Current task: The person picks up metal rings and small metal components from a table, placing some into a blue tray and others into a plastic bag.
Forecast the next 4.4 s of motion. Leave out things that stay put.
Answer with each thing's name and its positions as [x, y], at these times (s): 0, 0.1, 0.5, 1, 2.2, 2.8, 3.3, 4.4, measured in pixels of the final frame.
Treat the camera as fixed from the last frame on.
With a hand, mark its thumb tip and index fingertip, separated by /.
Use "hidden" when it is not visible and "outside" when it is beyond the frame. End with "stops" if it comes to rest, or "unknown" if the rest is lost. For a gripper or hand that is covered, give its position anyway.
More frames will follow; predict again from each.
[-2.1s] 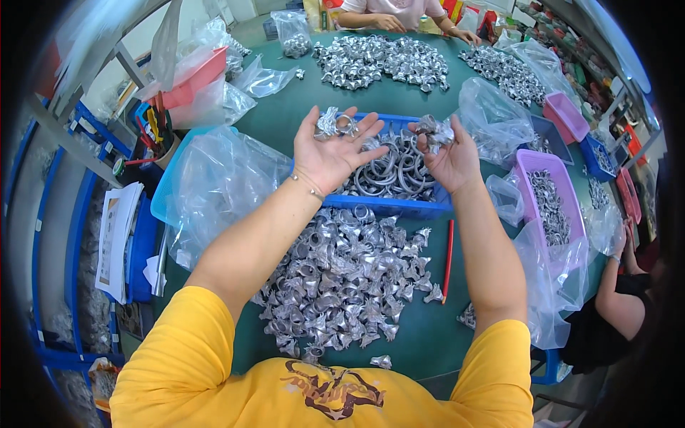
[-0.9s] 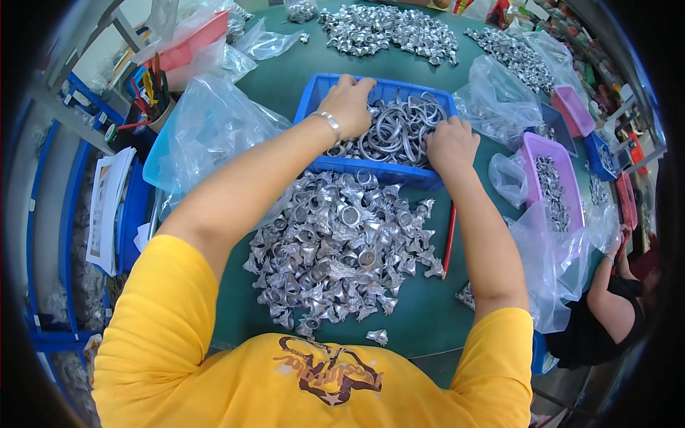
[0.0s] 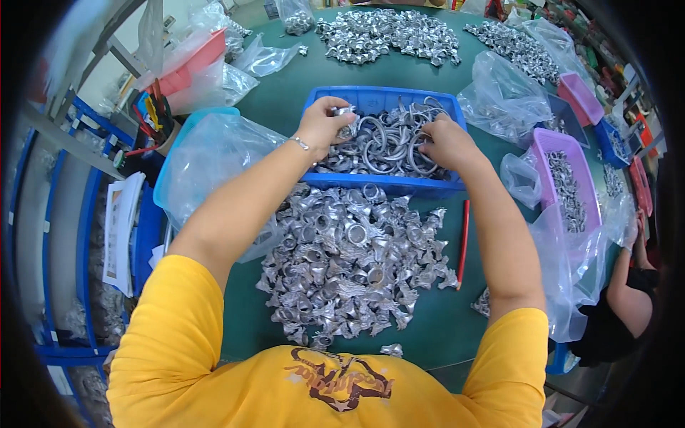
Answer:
left hand: [355, 116]/[347, 107] [338, 110]/[337, 101] [323, 96]/[359, 100] [360, 294]/[370, 273] [366, 271]/[383, 259] [370, 272]/[385, 260] [362, 272]/[351, 223] [355, 266]/[343, 222]
right hand: [427, 145]/[424, 139] [423, 146]/[427, 141] [458, 129]/[456, 126] [402, 191]/[403, 177] [396, 77]/[395, 82] [403, 110]/[405, 102] [369, 182]/[366, 174] [366, 127]/[379, 128]

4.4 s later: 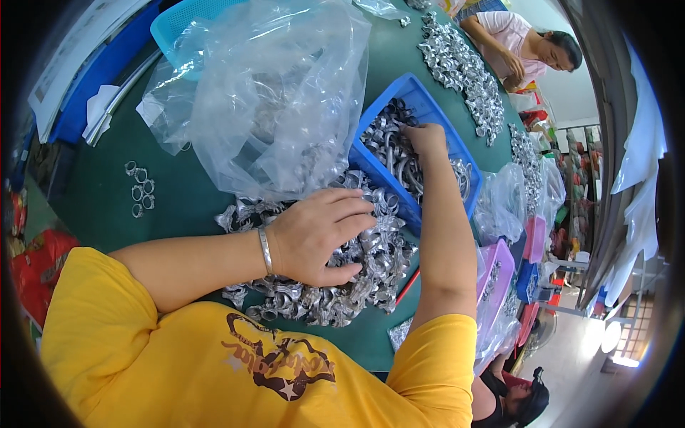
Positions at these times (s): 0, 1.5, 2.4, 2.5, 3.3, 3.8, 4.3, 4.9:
right hand: [402, 130]/[408, 139] [431, 151]/[439, 153] [451, 168]/[459, 172] [463, 172]/[469, 175] [451, 165]/[452, 160] [485, 170]/[482, 169] [410, 228]/[408, 211] [423, 215]/[436, 212]

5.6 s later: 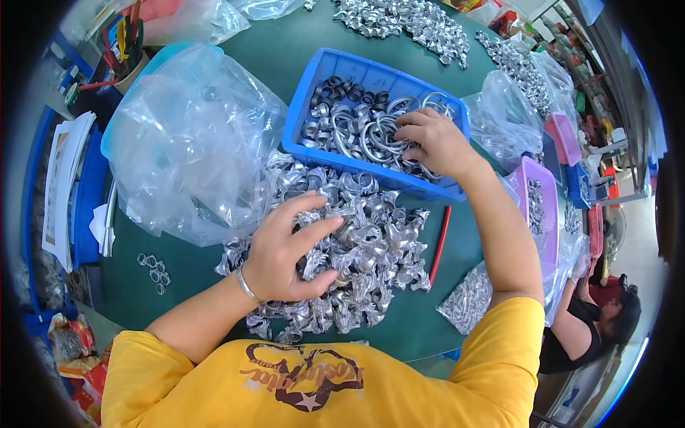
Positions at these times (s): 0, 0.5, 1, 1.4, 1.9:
blue plastic tray: [376, 124] [376, 124] [376, 124] [377, 125] [424, 116]
left hand: [331, 269]/[340, 222] [324, 275]/[331, 225] [320, 290]/[328, 219] [304, 110]/[278, 96] [317, 56]/[299, 85]
right hand: [411, 152]/[398, 134] [440, 116]/[436, 108] [465, 132]/[460, 142] [448, 144]/[445, 142] [507, 166]/[509, 155]

